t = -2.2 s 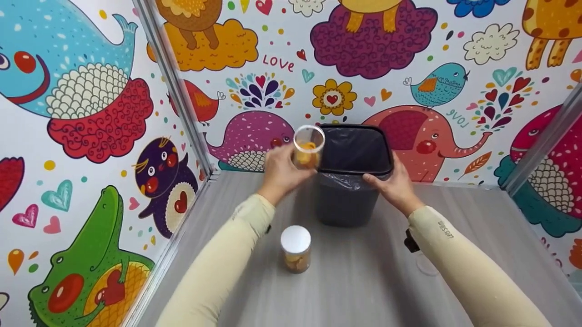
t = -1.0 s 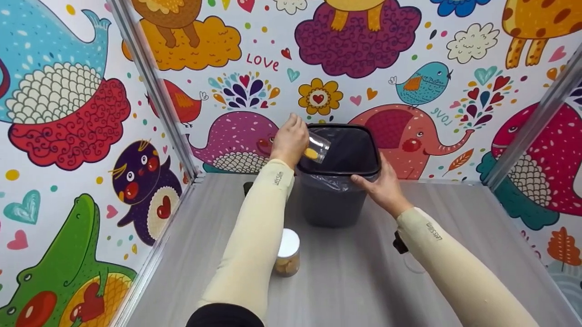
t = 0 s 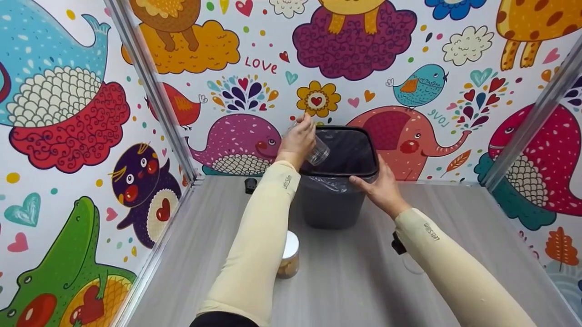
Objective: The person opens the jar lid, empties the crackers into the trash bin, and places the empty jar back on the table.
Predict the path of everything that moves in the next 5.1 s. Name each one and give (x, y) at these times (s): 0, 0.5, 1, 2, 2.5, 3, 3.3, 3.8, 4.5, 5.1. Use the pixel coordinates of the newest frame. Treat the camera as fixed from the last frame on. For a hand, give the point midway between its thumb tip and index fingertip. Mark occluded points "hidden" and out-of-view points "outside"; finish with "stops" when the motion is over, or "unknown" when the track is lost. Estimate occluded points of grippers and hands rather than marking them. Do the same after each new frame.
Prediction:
narrow clear plastic jar: (315, 150) (311, 142) (287, 136) (256, 225) (254, 233) stops
left hand: (306, 133) (292, 140) (279, 148) (258, 236) (256, 245) (257, 249) (258, 249) (252, 248) (256, 279) (284, 273)

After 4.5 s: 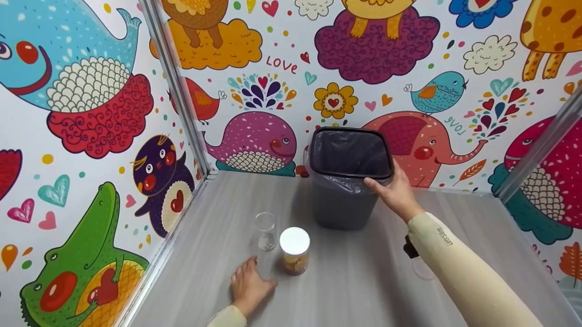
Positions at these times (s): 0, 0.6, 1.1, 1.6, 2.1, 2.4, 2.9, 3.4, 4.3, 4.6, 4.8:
left hand: (266, 274) (294, 269) (294, 261) stops
right hand: (376, 172) (376, 172) (376, 175) (361, 226) (315, 246) (301, 248) stops

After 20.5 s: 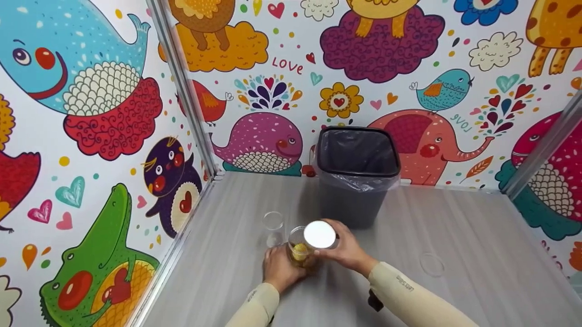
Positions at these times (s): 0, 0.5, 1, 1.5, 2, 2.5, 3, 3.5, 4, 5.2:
wide clear cracker jar: (302, 247) (303, 248) (304, 248) (303, 247) (303, 247) (303, 247) (304, 247) (304, 247) (310, 249) (336, 142)
white round jar lid: (319, 234) (362, 238) (365, 251) stops
left hand: (302, 264) (302, 265) (301, 263) (302, 263) (302, 263) (301, 263) (302, 263) (302, 262) (307, 263) (321, 138)
right hand: (318, 240) (361, 244) (365, 257) (365, 259) (365, 259) (380, 218) (389, 172) (386, 170) unknown

